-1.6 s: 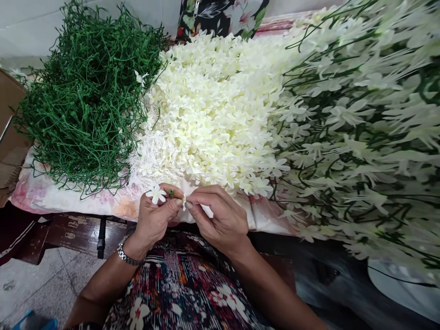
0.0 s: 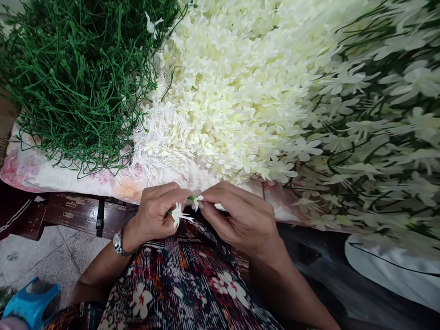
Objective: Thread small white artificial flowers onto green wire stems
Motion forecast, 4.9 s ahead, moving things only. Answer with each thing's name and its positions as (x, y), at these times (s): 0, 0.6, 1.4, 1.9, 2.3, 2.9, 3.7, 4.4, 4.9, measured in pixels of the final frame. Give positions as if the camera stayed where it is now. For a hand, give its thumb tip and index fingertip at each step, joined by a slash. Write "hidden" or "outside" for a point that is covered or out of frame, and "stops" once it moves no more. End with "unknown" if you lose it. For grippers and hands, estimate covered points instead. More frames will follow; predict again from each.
green wire stem with white flower: (179, 211) (181, 207) (168, 198) (172, 199) (173, 199) (171, 195) (163, 191) (164, 193) (165, 195)
small white artificial flower: (197, 202) (194, 197) (186, 194) (187, 194) (185, 193) (184, 190) (182, 189) (183, 190) (185, 196)
left hand: (182, 204)/(198, 200) (177, 201)/(192, 205) (181, 197)/(185, 199) (181, 197)/(182, 204) (173, 198)/(173, 206) (177, 193)/(179, 201) (177, 192)/(178, 195) (177, 192)/(179, 196) (178, 197)/(180, 200)
right hand: (205, 205)/(198, 204) (198, 200)/(193, 201) (194, 199)/(192, 193) (195, 198)/(188, 196) (192, 196)/(185, 195) (192, 194)/(186, 193) (194, 197)/(185, 196) (194, 198)/(185, 194) (194, 202)/(186, 199)

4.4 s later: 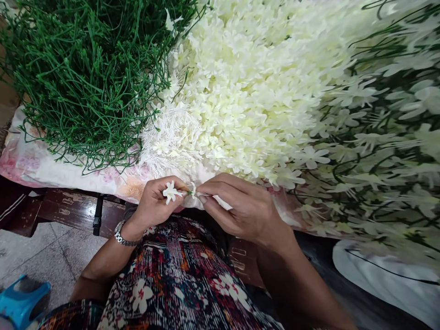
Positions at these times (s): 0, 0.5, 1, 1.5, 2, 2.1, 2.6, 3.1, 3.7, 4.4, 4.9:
green wire stem with white flower: (173, 192) (175, 195) (178, 194) (178, 194) (179, 195) (180, 195) (178, 194) (177, 197) (181, 194) (239, 222) hidden
left hand: (188, 193)/(189, 197) (189, 198)/(190, 201) (189, 194)/(189, 201) (190, 193)/(190, 199) (188, 193)/(187, 201) (187, 194)/(187, 201) (188, 193)/(190, 197) (185, 195)/(190, 198) (181, 195)/(193, 189) (203, 203)/(199, 160) (174, 192)/(181, 177)
right hand: (204, 199)/(196, 195) (204, 203)/(197, 200) (204, 197)/(201, 196) (201, 195)/(196, 196) (199, 196)/(194, 195) (199, 196)/(194, 195) (200, 193)/(194, 193) (201, 195)/(196, 195) (212, 196)/(207, 187) (307, 190)/(308, 184) unknown

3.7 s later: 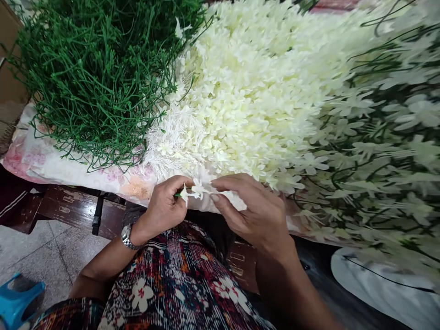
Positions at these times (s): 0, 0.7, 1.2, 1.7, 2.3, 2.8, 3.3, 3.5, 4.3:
green wire stem with white flower: (184, 193) (242, 220) hidden hidden hidden hidden hidden hidden hidden
branched green wire stem: hidden hidden hidden hidden hidden (123, 176) (143, 187) (160, 198) (180, 191)
left hand: (184, 195)/(196, 189) (207, 203)/(204, 160) (178, 191)/(185, 177) (130, 180)/(136, 173) (114, 179)/(119, 171) (119, 180)/(125, 181) (132, 191)/(137, 190) (150, 200)/(154, 197) (160, 187)/(162, 181)
right hand: (214, 197)/(210, 187) (309, 192)/(310, 185) unknown

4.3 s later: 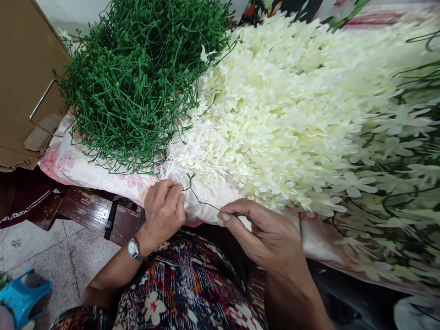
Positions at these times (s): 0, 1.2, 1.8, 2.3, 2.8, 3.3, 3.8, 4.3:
branched green wire stem: (200, 202) (203, 192) (199, 201) (189, 194) (210, 194) (178, 190) (179, 196) (188, 208)
small white artificial flower: hidden hidden hidden (252, 172) (240, 206) (202, 196) (204, 202) (213, 211)
left hand: (179, 196)/(181, 190) (227, 220)/(229, 189) (216, 204)/(220, 207) (209, 198)/(210, 197) (238, 201)/(231, 202) (193, 195)/(191, 197) (198, 200)/(193, 201) (204, 208)/(209, 210)
right hand: (226, 215)/(222, 214) (244, 231)/(243, 232) (263, 195)/(260, 184) (257, 174)/(253, 173) (246, 206)/(243, 204) (224, 192)/(222, 195) (232, 195)/(229, 199) (228, 216)/(222, 215)

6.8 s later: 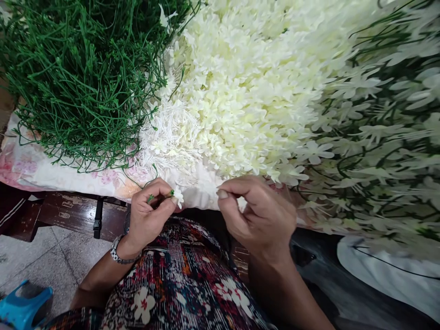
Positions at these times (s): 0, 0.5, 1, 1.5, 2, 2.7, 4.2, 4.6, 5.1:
branched green wire stem: (161, 196) (168, 199) (167, 195) (148, 191) (154, 192) (159, 199) (183, 221) (185, 226) (187, 225)
small white artificial flower: (178, 196) (189, 198) (186, 197) (171, 196) (180, 199) (186, 208) (200, 216) (202, 216) (205, 219)
left hand: (177, 198)/(175, 205) (183, 199)/(182, 205) (183, 201)/(180, 198) (171, 195)/(167, 192) (177, 198)/(175, 195) (183, 205)/(184, 203) (186, 215)/(201, 203) (188, 212)/(199, 206) (190, 215)/(203, 211)
right hand: (223, 194)/(218, 193) (211, 199)/(204, 185) (196, 205)/(188, 199) (209, 186)/(202, 186) (215, 190)/(209, 190) (192, 213)/(190, 209) (208, 218)/(206, 215) (208, 217)/(203, 208) (211, 219)/(208, 217)

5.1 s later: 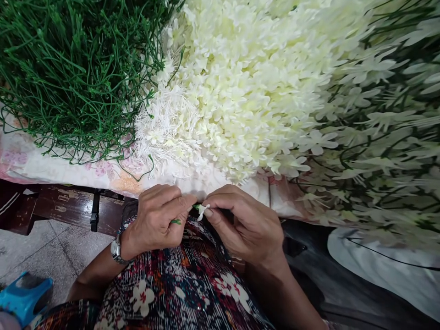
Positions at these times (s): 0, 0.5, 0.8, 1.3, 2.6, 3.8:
branched green wire stem: (182, 217) (184, 217) (182, 216) (184, 214) (182, 209) (182, 197)
small white artificial flower: (201, 211) (200, 211) (199, 210) (196, 207) (193, 209) (195, 195)
left hand: (186, 207)/(199, 203) (187, 206)/(196, 210) (184, 207)/(194, 213) (180, 206)/(192, 211) (186, 202)/(193, 211) (187, 191)/(194, 197)
right hand: (207, 211)/(204, 209) (205, 213)/(203, 211) (202, 211)/(200, 210) (199, 208)/(197, 207) (202, 207)/(196, 207) (203, 196)/(198, 194)

